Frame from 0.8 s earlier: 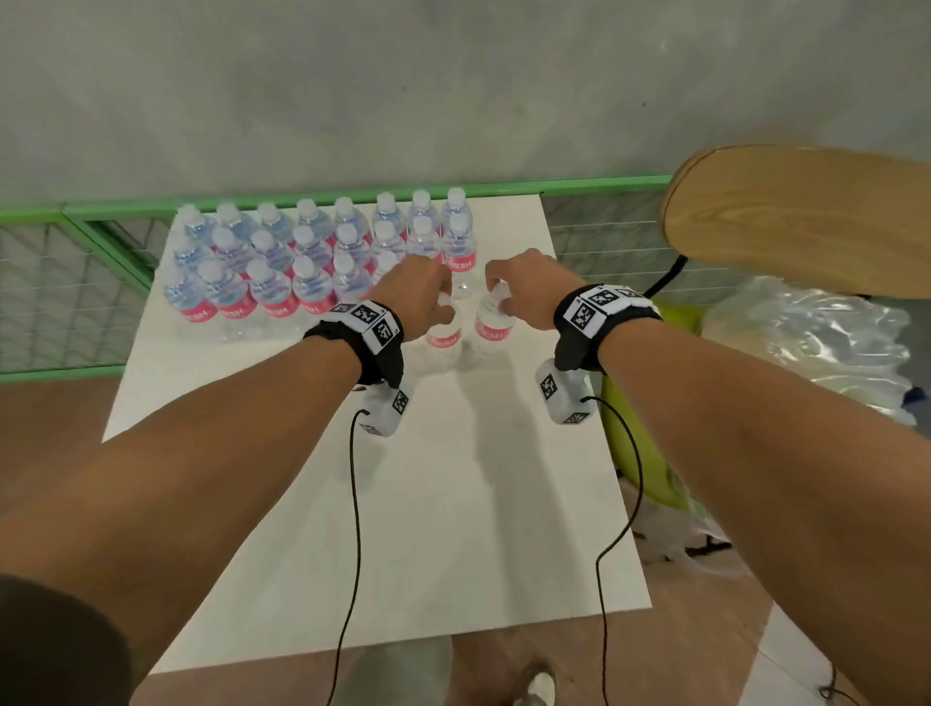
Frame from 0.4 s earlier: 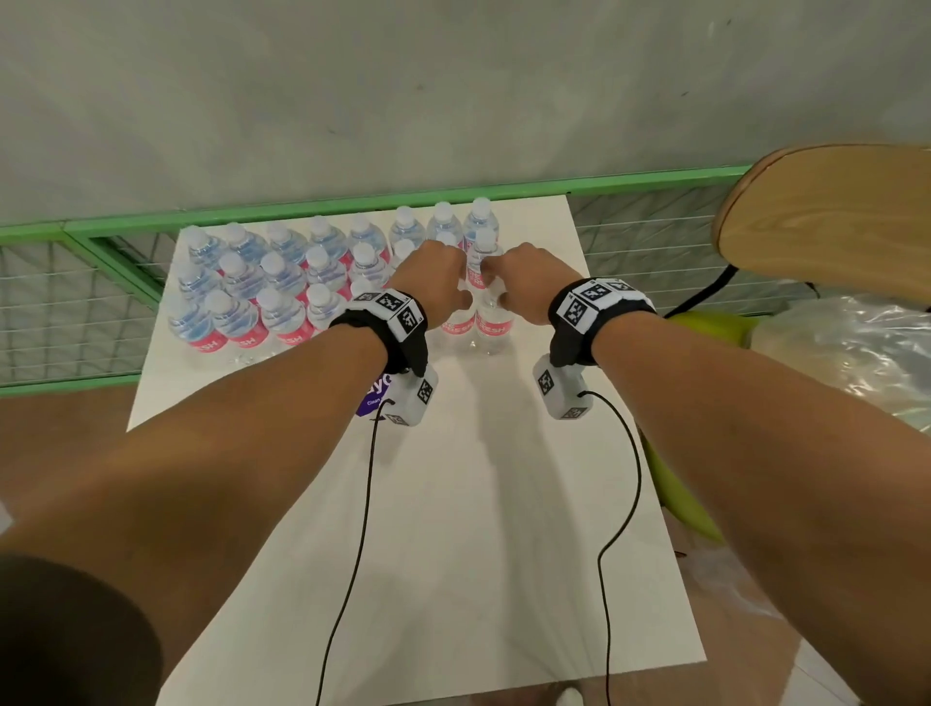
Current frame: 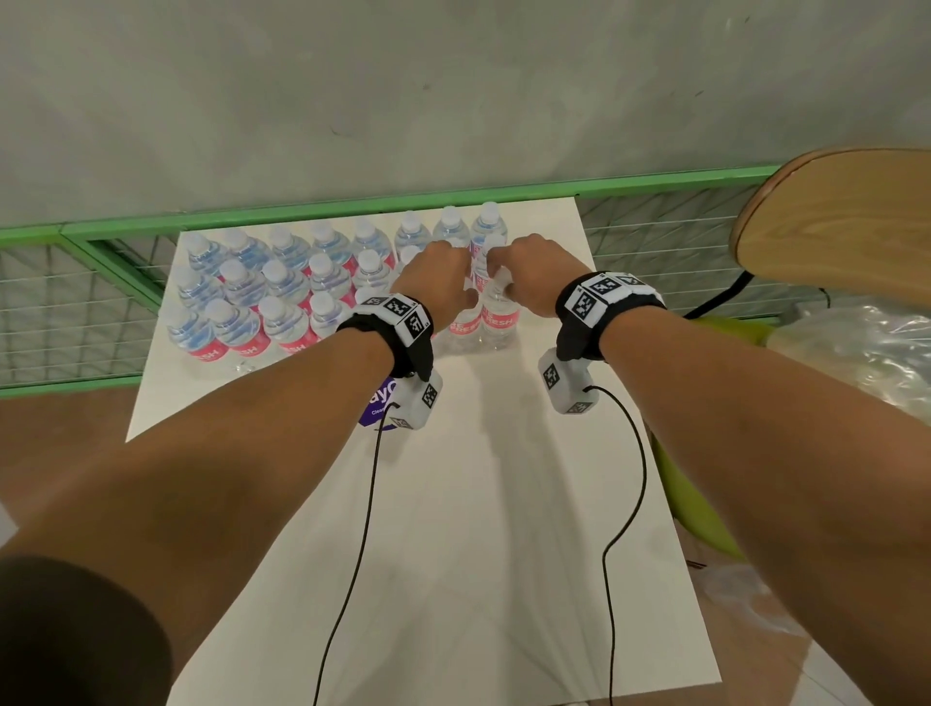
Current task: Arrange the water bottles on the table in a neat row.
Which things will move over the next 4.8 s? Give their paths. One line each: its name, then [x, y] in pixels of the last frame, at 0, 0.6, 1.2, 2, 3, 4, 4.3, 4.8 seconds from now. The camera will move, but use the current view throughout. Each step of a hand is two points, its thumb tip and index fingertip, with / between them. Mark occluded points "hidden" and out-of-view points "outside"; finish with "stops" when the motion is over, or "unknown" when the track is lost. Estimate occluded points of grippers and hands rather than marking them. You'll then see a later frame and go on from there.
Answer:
left hand: [473, 292]/[460, 276] [470, 293]/[470, 274] [474, 291]/[470, 269] [148, 261]/[144, 269] [217, 271]/[264, 281] [316, 357]/[206, 354] [320, 344]/[211, 353] [354, 363]/[324, 375]
right hand: [511, 284]/[498, 272] [507, 296]/[513, 269] [509, 297]/[513, 274] [506, 233]/[521, 229] [495, 226]/[462, 242] [415, 335]/[515, 319] [416, 334]/[512, 323] [389, 364]/[400, 376]

